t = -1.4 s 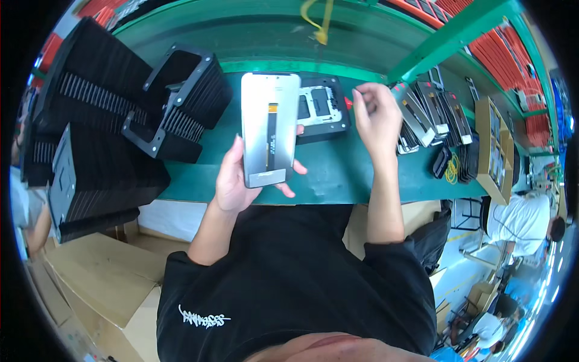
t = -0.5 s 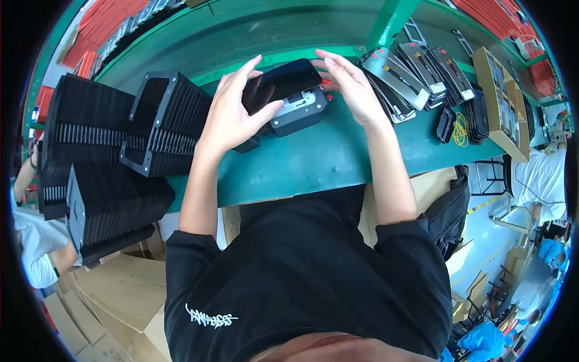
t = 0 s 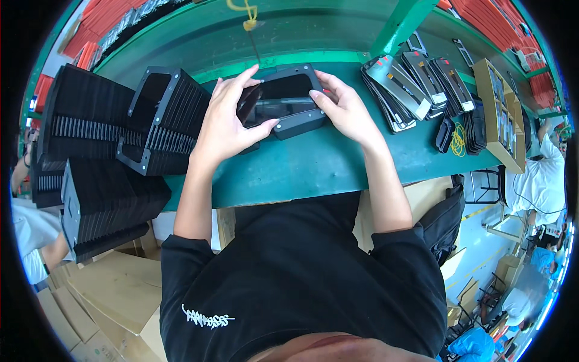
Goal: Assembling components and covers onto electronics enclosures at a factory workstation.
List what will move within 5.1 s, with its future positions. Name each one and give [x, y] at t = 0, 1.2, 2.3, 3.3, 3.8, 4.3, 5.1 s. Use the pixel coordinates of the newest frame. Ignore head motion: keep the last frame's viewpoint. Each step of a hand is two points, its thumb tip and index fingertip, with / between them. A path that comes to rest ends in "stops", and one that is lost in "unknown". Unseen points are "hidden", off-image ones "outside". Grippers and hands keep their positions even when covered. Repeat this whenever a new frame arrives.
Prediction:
phone screen panel: [279, 100] [272, 105] [242, 105] [140, 112] stops
black fixture tray: [280, 103] [271, 107] [243, 107] [142, 113] stops
thin tool on yellow elastic cord: [252, 38] [203, 43] [285, 129] [263, 11] stops
stack of empty black trays: [110, 201] [110, 201] [110, 201] [110, 201] [107, 193] [140, 201] [201, 147]
left hand: [269, 123]/[258, 66] [249, 137]/[246, 102] [239, 152]/[227, 101] [159, 232]/[127, 235] [103, 231]/[108, 223] [129, 237]/[131, 223] [133, 141]/[91, 163]
right hand: [312, 93]/[310, 74] [191, 62]/[197, 63] [290, 132]/[290, 145] [343, 46]/[351, 10] [154, 227]/[133, 178] [211, 261]/[182, 223] [264, 178]/[263, 143]

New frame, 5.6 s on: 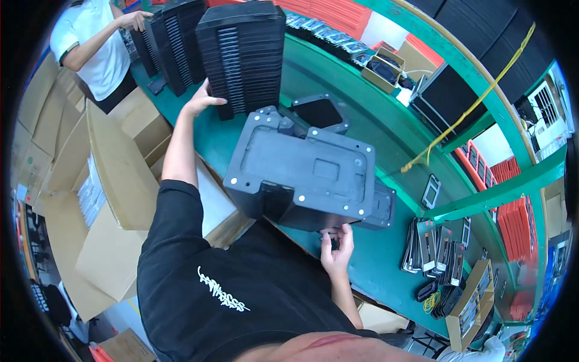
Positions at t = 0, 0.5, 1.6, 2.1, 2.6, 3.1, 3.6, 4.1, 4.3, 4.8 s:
stack of empty black trays: [301, 176] [292, 176] [286, 196] [287, 214] [287, 206] [282, 188] [289, 195] [285, 173] [302, 170] [231, 151]
tall stack of black trays: [242, 59] [242, 55] [223, 44] [206, 39] [206, 41] [207, 47] [206, 45] [203, 38] stops
left hand: [226, 102]/[220, 71] [249, 108]/[244, 110] [247, 100]/[258, 80] [241, 80]/[250, 63] [241, 90]/[248, 74] [236, 93]/[243, 78] [222, 95]/[236, 82] [244, 58]/[258, 62] [184, 115]/[234, 94] [177, 153]/[183, 140]
right hand: [324, 234]/[339, 220] [326, 231]/[338, 218] [335, 236]/[353, 218] [336, 236]/[358, 222] [329, 235]/[349, 220] [336, 231]/[352, 215] [337, 234]/[351, 219] [326, 228]/[346, 211] [309, 232]/[340, 200] [241, 210]/[274, 184]

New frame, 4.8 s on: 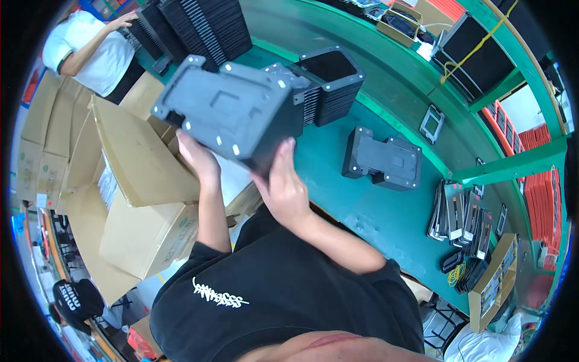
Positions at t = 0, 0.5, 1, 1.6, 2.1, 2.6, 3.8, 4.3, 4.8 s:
phone screen panel: [318, 70] [318, 70] [318, 70] [318, 70] [318, 70] [318, 70] [333, 79] [344, 76] [343, 75]
black fixture tray: [317, 71] [317, 71] [317, 71] [317, 71] [317, 71] [317, 71] [333, 80] [344, 77] [343, 77]
stack of empty black trays: [233, 116] [194, 64] [248, 47] [283, 32] [283, 32] [283, 32] [283, 32] [283, 32] [275, 35]
stack of black trays holding screens: [321, 91] [321, 91] [321, 91] [321, 91] [321, 91] [321, 91] [329, 92] [338, 90] [337, 91]
silver phone mid-frame: [432, 123] [432, 123] [432, 123] [432, 123] [417, 113] [387, 157] [379, 159] stops
left hand: [182, 128]/[188, 114] [162, 90]/[170, 87] [209, 80]/[221, 69] [281, 151]/[275, 132] [353, 180]/[366, 118] [353, 180]/[362, 112] [305, 132]/[283, 92] [310, 132]/[292, 85] [275, 80]/[241, 55]
right hand: [254, 176]/[284, 145] [237, 62]/[243, 31] [274, 25]/[287, 6] [372, 82]/[367, 79] [420, 110]/[421, 108] [396, 164]/[402, 169] [372, 86]/[370, 80] [387, 92]/[384, 88] [384, 107]/[388, 93]

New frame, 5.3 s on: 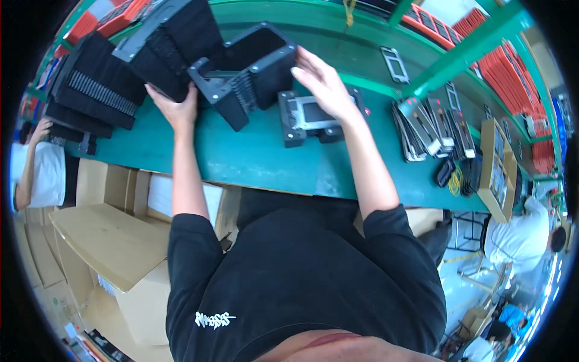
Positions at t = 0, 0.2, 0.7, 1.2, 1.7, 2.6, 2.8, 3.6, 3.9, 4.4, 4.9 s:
phone screen panel: [420, 125] [420, 125] [415, 120] [419, 140] [332, 180] [325, 137] [333, 119] [342, 122] [332, 128] [332, 128] [324, 129]
black fixture tray: [318, 114] [318, 114] [318, 114] [318, 114] [318, 114] [318, 114] [318, 114] [318, 114] [318, 114] [318, 114] [321, 133]
left hand: [193, 85]/[146, 88] [189, 90]/[145, 88] [287, 159]/[263, 116] [307, 164]/[271, 97] [327, 215]/[317, 154] [281, 130]/[323, 130] [303, 145]/[311, 108] [330, 137]/[330, 95] [319, 144]/[324, 103] [312, 144]/[320, 102] [295, 147]/[302, 117]
right hand: [295, 72]/[297, 53] [324, 87]/[320, 78] [416, 131]/[423, 121] [411, 150]/[416, 136] [343, 177]/[335, 171] [330, 195]/[308, 177] [368, 144]/[356, 133] [368, 119]/[364, 105] [352, 130]/[355, 113] [353, 132]/[358, 113] [349, 51]/[346, 45]

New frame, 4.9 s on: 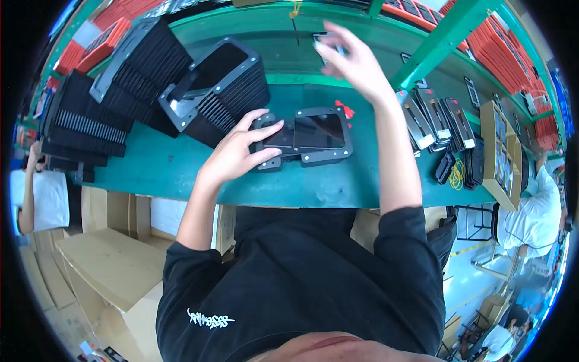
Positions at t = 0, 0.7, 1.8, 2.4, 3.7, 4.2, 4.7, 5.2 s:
thin tool on yellow elastic cord: [295, 27] [298, 172] hidden [291, 77] stops
phone screen panel: [303, 133] [301, 134] [207, 70] stops
black fixture tray: [303, 137] [304, 136] [208, 72] stops
silver phone mid-frame: [327, 45] [327, 45] [315, 46] [324, 101] [312, 127] stops
phone screen panel: [416, 120] [416, 120] [416, 120] [416, 120] [312, 154] [303, 195] [256, 146] [292, 130]
left hand: [275, 155]/[280, 123] [275, 167]/[285, 123] [201, 113]/[188, 79] [192, 159]/[163, 145] [296, 214]/[289, 148] [307, 212]/[291, 164] [226, 158]/[270, 136] [275, 156]/[279, 120]
right hand: [318, 47]/[316, 40] [290, 187]/[298, 189] [316, 39]/[315, 35] [345, 97]/[352, 95] [340, 175]/[334, 162] [315, 186]/[310, 183] [359, 115]/[360, 109] [333, 159]/[321, 147]

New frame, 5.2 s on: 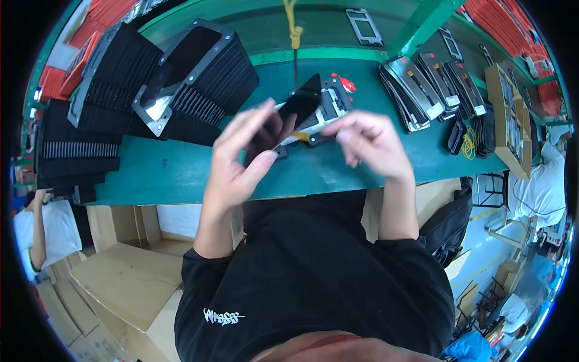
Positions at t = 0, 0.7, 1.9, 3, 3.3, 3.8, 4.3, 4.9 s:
thin tool on yellow elastic cord: [296, 59] [296, 59] [296, 59] [307, 160] [316, 143] [353, 18] stops
phone screen panel: [285, 119] [315, 106] [305, 117] [301, 117] [293, 115] [172, 67] [177, 68] [173, 64]
black fixture tray: [312, 118] [312, 118] [300, 120] [304, 120] [296, 118] [178, 69] [182, 69] [175, 66]
silver phone mid-frame: [365, 27] [365, 27] [365, 27] [365, 27] [365, 27] [365, 27] [312, 21] [296, 120]
left hand: [271, 151]/[270, 108] [309, 127]/[297, 79] [273, 144]/[270, 108] [281, 160]/[279, 109] [281, 157]/[279, 108] [176, 122]/[150, 87] [181, 117]/[154, 84] [229, 149]/[208, 124]
right hand: [337, 143]/[322, 132] [345, 100]/[341, 84] outside [308, 171]/[308, 178] [327, 147]/[326, 164] [338, 43]/[337, 49] [321, 13]/[324, 11] [316, 116]/[324, 115]

